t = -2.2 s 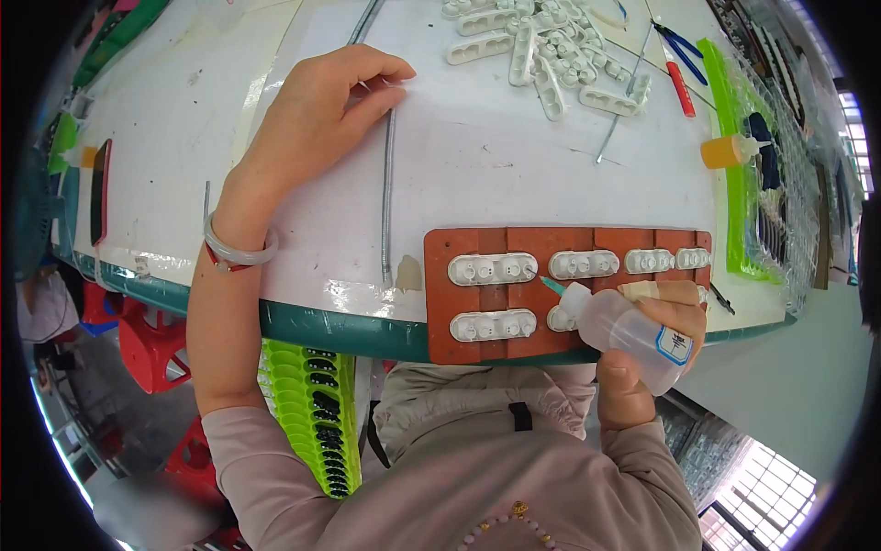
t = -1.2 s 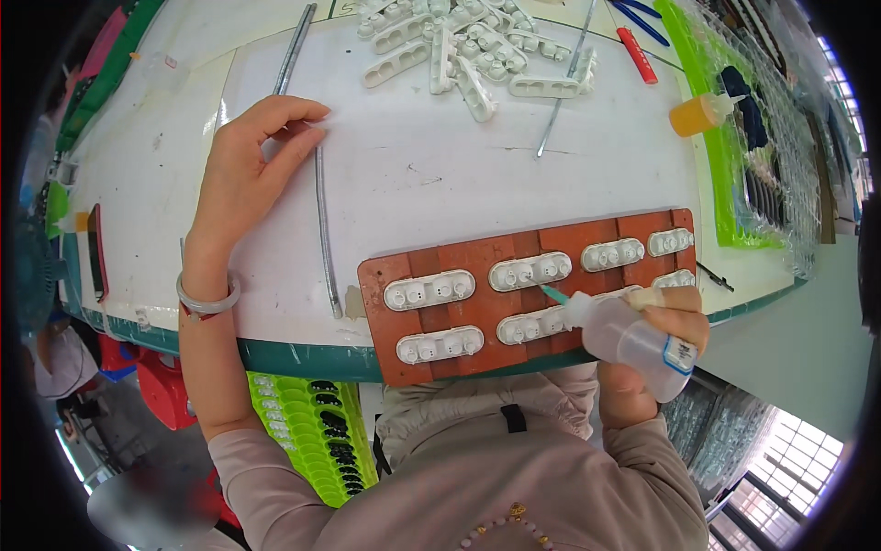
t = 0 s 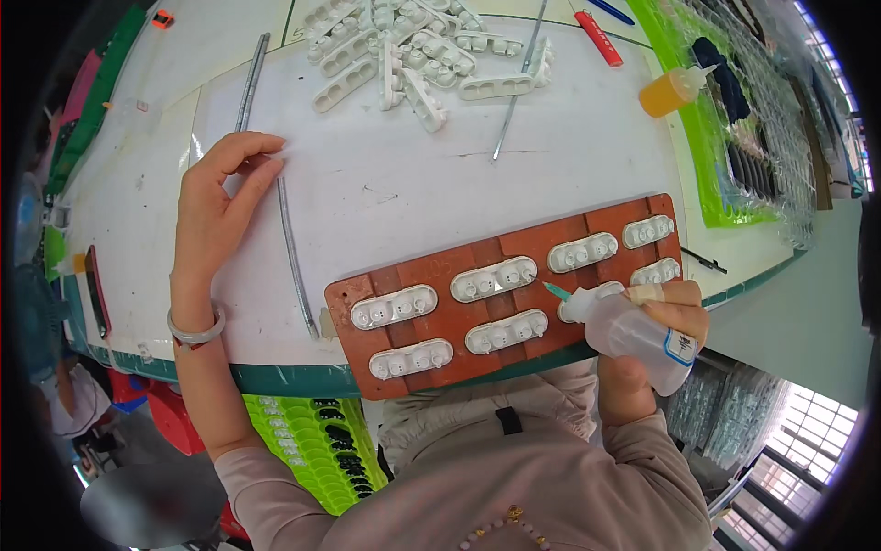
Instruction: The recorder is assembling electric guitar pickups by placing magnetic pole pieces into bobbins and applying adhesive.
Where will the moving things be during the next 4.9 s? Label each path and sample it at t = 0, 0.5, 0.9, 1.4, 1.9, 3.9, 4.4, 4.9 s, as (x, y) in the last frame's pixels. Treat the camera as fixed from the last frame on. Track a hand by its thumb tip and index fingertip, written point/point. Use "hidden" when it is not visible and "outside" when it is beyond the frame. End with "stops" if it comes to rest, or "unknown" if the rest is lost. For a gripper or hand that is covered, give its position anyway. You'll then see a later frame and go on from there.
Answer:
translucent glue bottle with green needle tip: (636, 339) (676, 334) (660, 319) (667, 321) (692, 316) (709, 295) (718, 293) (722, 293)
left hand: (270, 167)/(274, 146) (267, 167)/(271, 150) (265, 168)/(269, 149) (263, 170)/(268, 148) (260, 170)/(267, 148) (251, 174)/(256, 153) unknown
right hand: (584, 396)/(650, 304) (662, 377)/(695, 303) (619, 364)/(672, 289) (638, 355)/(680, 292) (690, 341)/(702, 291) (710, 305)/(715, 275) (722, 294)/(727, 272) (728, 292)/(731, 272)

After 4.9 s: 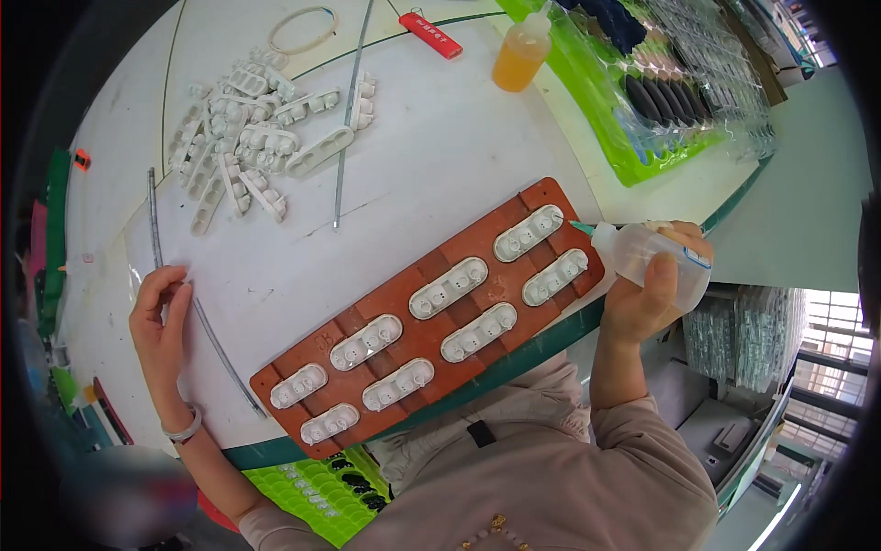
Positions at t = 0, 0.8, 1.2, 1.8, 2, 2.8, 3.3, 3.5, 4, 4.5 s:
translucent glue bottle with green needle tip: (657, 262) (411, 457) (407, 458) (426, 449) (461, 438) (472, 432) (524, 408) (510, 414) (518, 411) (557, 388)
left hand: (181, 293)/(178, 274) (195, 281)/(193, 264) (196, 283)/(192, 266) (197, 282)/(195, 265) (196, 280)/(194, 263) (191, 285)/(190, 268) stops
right hand: (661, 262)/(665, 231) (430, 509)/(410, 436) (415, 498)/(403, 428) (426, 487)/(424, 417) (458, 483)/(467, 400) (477, 488)/(476, 402) (533, 467)/(540, 369) (511, 477)/(516, 381) (521, 473)/(528, 375) (570, 429)/(567, 340)

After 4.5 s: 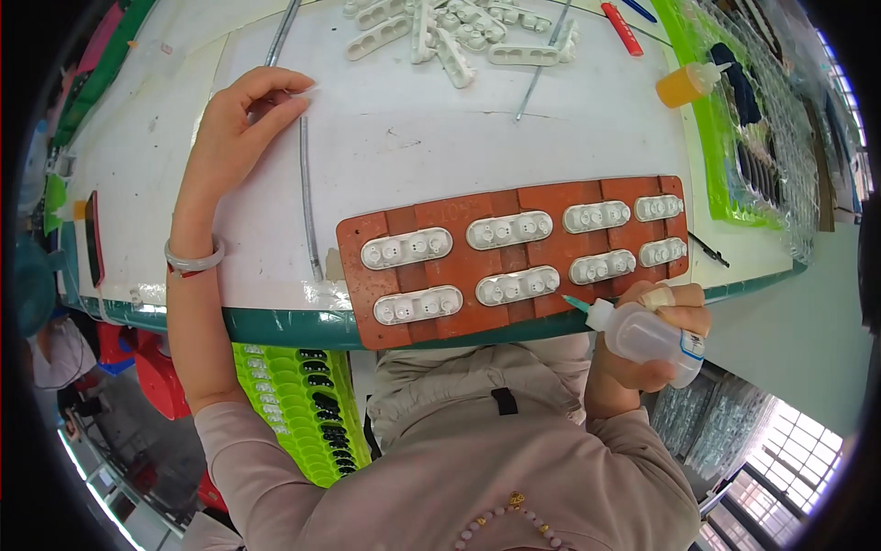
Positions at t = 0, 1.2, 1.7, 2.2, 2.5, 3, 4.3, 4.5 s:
translucent glue bottle with green needle tip: (651, 340) (682, 333) (670, 327) (675, 325) (696, 324) (697, 321) (713, 315) (711, 308)
left hand: (296, 105)/(303, 91) (289, 104)/(296, 90) (284, 102)/(291, 88) (234, 64)/(244, 61) (212, 65)/(231, 76) (221, 58)/(221, 50) (217, 65)/(222, 60) (220, 65)/(225, 61)
right hand: (662, 375)/(663, 305) (698, 359)/(692, 304) (677, 355)/(679, 298) (682, 348)/(684, 297) (710, 343)/(699, 295) (711, 338)/(701, 295) (724, 324)/(717, 290) (723, 315)/(716, 284)

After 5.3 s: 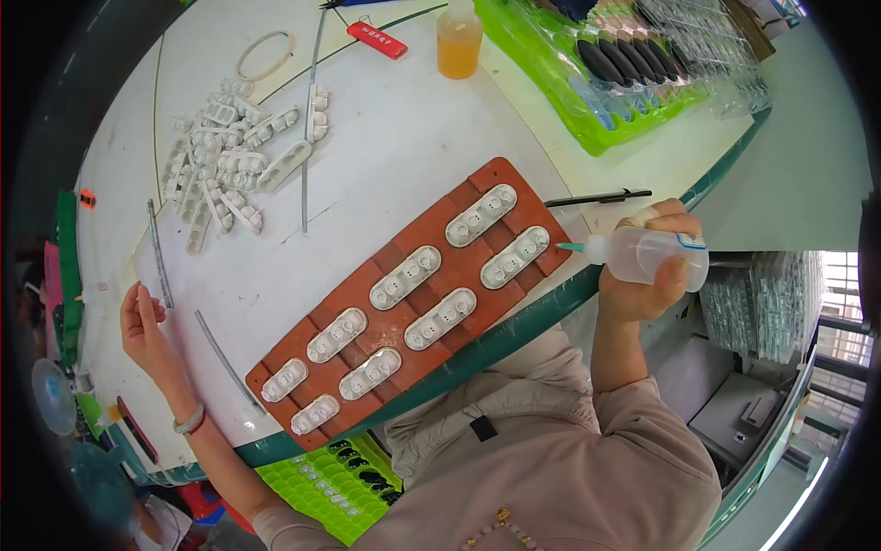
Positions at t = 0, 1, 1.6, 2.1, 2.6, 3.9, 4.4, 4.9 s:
translucent glue bottle with green needle tip: (652, 258) (611, 280) (328, 388) (328, 382) (331, 387) (384, 357) (394, 343) (387, 343)
left hand: (140, 294)/(141, 285) (154, 280)/(154, 271) (150, 287)/(150, 282) (159, 287)/(158, 281) (164, 288)/(163, 281) (174, 287)/(173, 277) stops
right hand: (672, 263)/(649, 225) (649, 325)/(618, 222) (348, 423)/(309, 351) (347, 410)/(305, 349) (350, 415)/(305, 356) (384, 417)/(376, 286) (395, 385)/(372, 292) (390, 378)/(360, 304)

